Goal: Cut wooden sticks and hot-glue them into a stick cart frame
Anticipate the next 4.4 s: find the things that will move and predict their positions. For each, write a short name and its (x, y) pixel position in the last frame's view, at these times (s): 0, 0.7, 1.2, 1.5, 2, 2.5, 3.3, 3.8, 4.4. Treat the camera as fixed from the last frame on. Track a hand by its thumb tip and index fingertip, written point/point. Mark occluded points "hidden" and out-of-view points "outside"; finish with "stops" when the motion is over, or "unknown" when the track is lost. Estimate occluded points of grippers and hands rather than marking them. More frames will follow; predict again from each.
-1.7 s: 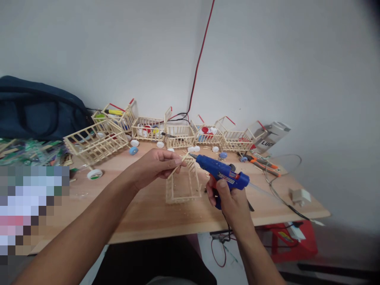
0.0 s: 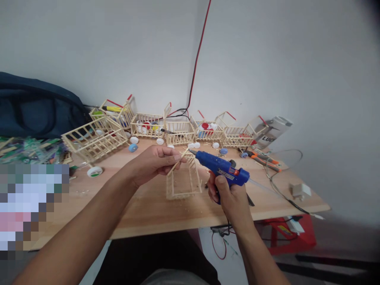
blue hot glue gun: (222, 168) (223, 168) (227, 168) (231, 170) (225, 173) (213, 180) (211, 182) stops
thin wooden stick: (178, 162) (178, 162) (179, 162) (179, 160) (177, 157) (173, 149) stops
left hand: (186, 158)/(181, 166) (186, 158)/(182, 167) (187, 158)/(181, 168) (186, 157)/(181, 164) (181, 152)/(181, 156) (177, 148)/(176, 152) stops
right hand: (215, 174)/(210, 185) (216, 175)/(211, 184) (218, 175)/(213, 187) (225, 176)/(216, 183) (218, 179)/(210, 190) (207, 187)/(206, 203) (205, 188)/(205, 204) (204, 187)/(204, 201) (202, 188)/(205, 200)

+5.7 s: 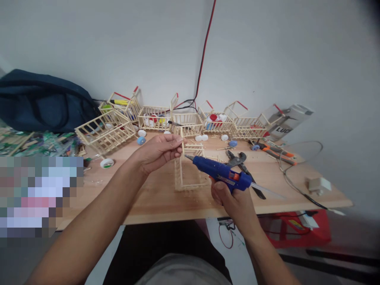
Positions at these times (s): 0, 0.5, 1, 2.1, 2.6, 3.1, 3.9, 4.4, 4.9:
blue hot glue gun: (221, 173) (221, 174) (222, 173) (265, 167) hidden hidden (262, 171) (266, 175) (266, 175)
thin wooden stick: (182, 142) (182, 142) (183, 142) (177, 135) (195, 147) (198, 146) (200, 149) stops
left hand: (186, 141)/(184, 145) (186, 142)/(184, 146) (186, 142)/(184, 146) (182, 132)/(180, 133) (191, 149)/(191, 152) (197, 151)/(197, 156) (199, 152)/(199, 156) (197, 153)/(197, 157) (196, 151)/(195, 157)
right hand: (213, 178)/(215, 188) (213, 180)/(215, 190) (213, 179)/(216, 190) (268, 176)/(266, 168) unknown

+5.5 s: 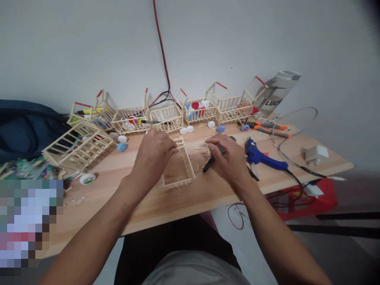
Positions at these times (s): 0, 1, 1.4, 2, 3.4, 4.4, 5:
thin wooden stick: (176, 147) (165, 151) (166, 151) (164, 150) stops
left hand: (176, 147)/(175, 151) (134, 134)/(140, 136) (134, 135)/(141, 137) (140, 142)/(146, 144) (137, 141)/(145, 139) (136, 154)/(140, 156) (131, 146)/(135, 145)
right hand: (210, 145)/(207, 144) (170, 150)/(172, 151) (169, 149)/(172, 151) (168, 149)/(172, 151) (170, 169)/(170, 147) (158, 171)/(160, 145) (201, 158)/(201, 135)

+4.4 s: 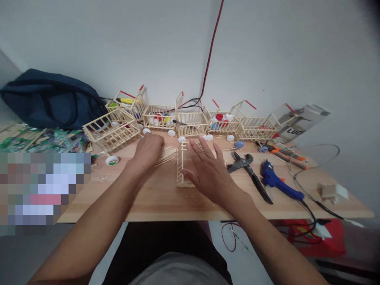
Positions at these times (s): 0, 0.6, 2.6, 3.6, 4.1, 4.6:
left hand: (159, 148)/(161, 150) (157, 140)/(159, 139) (163, 141)/(166, 143) (185, 146)/(184, 153) (183, 146)/(183, 153) (191, 146)/(188, 154)
right hand: (181, 169)/(187, 145) (226, 167)/(229, 145) (210, 147)/(205, 143) (200, 148)/(202, 151) (208, 144)/(207, 145) (212, 171)/(210, 172)

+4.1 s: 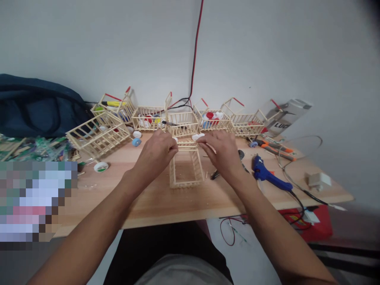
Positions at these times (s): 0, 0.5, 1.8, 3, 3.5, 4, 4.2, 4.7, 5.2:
left hand: (174, 147)/(174, 154) (182, 147)/(179, 155) (179, 147)/(185, 143) (159, 127)/(161, 123) (159, 128)/(162, 124) (158, 128)/(161, 125) (157, 128)/(161, 125) (161, 131)/(164, 128) (185, 145)/(188, 147)
right hand: (199, 143)/(198, 144) (204, 170)/(202, 171) (185, 147)/(189, 148) (187, 150)/(189, 151) (188, 147)/(190, 148) (188, 147)/(190, 149) (188, 147)/(190, 149) (188, 147)/(191, 147) (219, 136)/(218, 143)

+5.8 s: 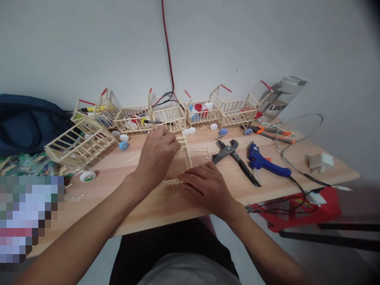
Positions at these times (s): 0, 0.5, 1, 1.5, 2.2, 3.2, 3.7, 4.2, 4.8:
thin wooden stick: (182, 146) (182, 145) (183, 145) (171, 147) (177, 146) (172, 148) stops
left hand: (179, 146)/(176, 155) (179, 144)/(178, 151) (180, 146)/(178, 152) (165, 131)/(172, 131) (171, 149)/(169, 153) (174, 154)/(174, 137) (184, 165)/(178, 142) (145, 133)/(146, 116) (128, 143)/(136, 130)
right hand: (182, 182)/(178, 179) (184, 179)/(178, 178) (183, 180)/(177, 179) (182, 181)/(177, 181) (182, 181)/(177, 181) (182, 181)/(177, 182) (182, 180)/(177, 181) (189, 182)/(180, 169) (167, 165)/(165, 144)

